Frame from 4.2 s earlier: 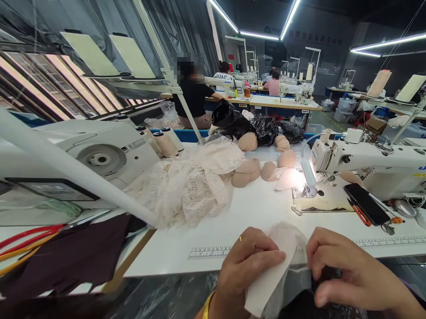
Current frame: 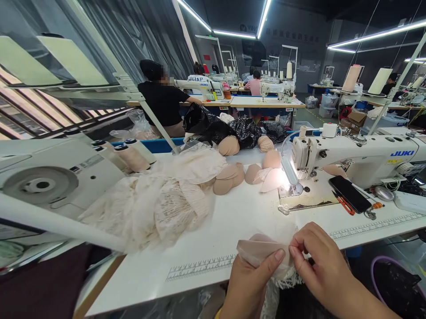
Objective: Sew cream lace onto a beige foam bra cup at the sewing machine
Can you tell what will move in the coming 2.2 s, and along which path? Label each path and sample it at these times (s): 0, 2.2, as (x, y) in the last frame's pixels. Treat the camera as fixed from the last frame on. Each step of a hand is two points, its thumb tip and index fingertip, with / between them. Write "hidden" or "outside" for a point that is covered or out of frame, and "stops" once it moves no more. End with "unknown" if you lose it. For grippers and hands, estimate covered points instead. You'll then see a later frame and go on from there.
cream lace piece: (286, 273) (282, 260)
right hand: (296, 247)/(295, 259) (299, 242)/(290, 218)

